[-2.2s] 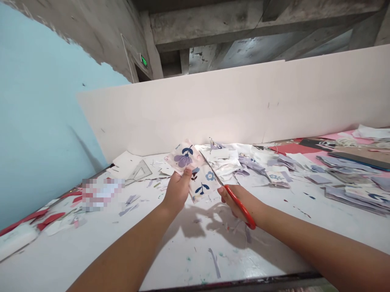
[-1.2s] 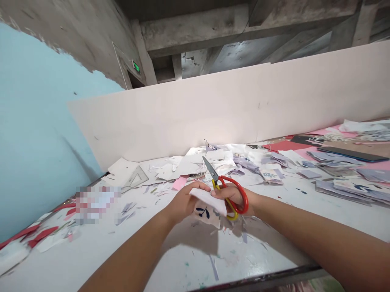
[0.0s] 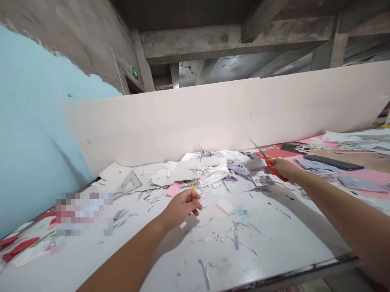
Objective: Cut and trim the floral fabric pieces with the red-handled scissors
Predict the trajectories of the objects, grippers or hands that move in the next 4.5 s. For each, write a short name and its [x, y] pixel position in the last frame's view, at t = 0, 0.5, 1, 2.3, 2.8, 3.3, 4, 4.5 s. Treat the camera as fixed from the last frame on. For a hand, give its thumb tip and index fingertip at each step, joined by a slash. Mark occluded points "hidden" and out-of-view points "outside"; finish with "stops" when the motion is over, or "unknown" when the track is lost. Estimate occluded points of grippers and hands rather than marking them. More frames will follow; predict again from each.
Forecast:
red-handled scissors: hidden [255, 158] hidden [214, 193] [214, 189] [216, 188] [218, 187] [220, 190]
small pink floral fabric with lilac borders: hidden [257, 177] [204, 195] [198, 196] [196, 195] [194, 193] [200, 202] [192, 190]
left hand: [199, 199]/[200, 199] [201, 202]/[203, 202] [208, 209]/[198, 180] [197, 189]/[198, 195] [195, 187]/[197, 193] [192, 185]/[194, 191] [201, 191]/[203, 196] [191, 184]/[193, 188]

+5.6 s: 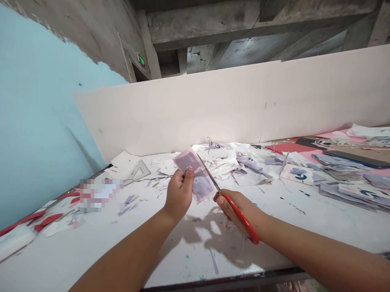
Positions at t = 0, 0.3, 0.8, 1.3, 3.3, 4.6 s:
right hand: [213, 197]/[225, 209] [213, 196]/[225, 209] [211, 194]/[223, 207] [216, 198]/[222, 207] [211, 196]/[221, 205] [218, 191]/[221, 202]

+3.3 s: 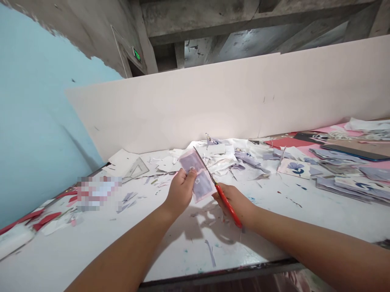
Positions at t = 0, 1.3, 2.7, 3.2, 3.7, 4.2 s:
red-handled scissors: [218, 187] [219, 184] [234, 173] [245, 165] [234, 171] [231, 176]
small pink floral fabric with lilac borders: [197, 174] [197, 173] [204, 183] [209, 175] [205, 174] [211, 183]
left hand: [194, 170]/[196, 176] [195, 169]/[197, 176] [205, 181]/[206, 169] [204, 181]/[197, 168] [199, 172]/[194, 167] [212, 184]/[212, 186]
right hand: [209, 192]/[219, 200] [215, 187]/[218, 197] [218, 178]/[223, 179] [221, 173]/[232, 171] [218, 184]/[224, 178] [214, 188]/[220, 184]

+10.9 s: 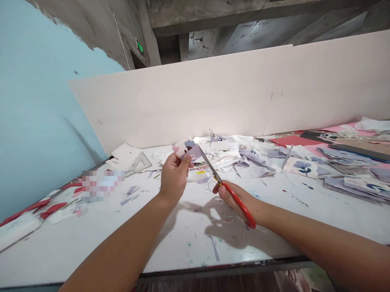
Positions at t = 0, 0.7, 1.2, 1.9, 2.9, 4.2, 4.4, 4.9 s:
right hand: [218, 184]/[216, 197] [216, 185]/[220, 198] [216, 182]/[216, 196] [219, 184]/[219, 197] [221, 182]/[217, 197] [214, 180]/[222, 193] [217, 182]/[224, 196] [218, 185]/[222, 197]

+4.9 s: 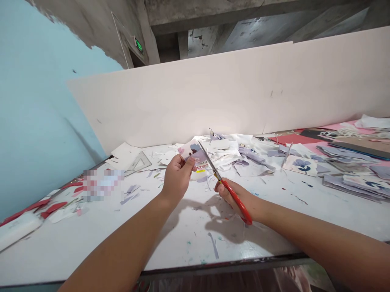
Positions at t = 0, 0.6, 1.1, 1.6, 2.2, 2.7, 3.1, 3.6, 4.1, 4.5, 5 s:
small pink floral fabric with lilac borders: [193, 153] [193, 153] [192, 153] [197, 156] [194, 154] [195, 156] [193, 154] [193, 155] [192, 157] [188, 158] [183, 151]
left hand: [194, 156]/[191, 162] [194, 157]/[193, 161] [194, 156]/[193, 161] [199, 160]/[198, 164] [194, 157]/[193, 162] [196, 160]/[195, 163] [193, 157]/[192, 158] [192, 160]/[192, 162] [187, 152]/[191, 151] [181, 148]/[184, 151] [179, 149]/[178, 161]

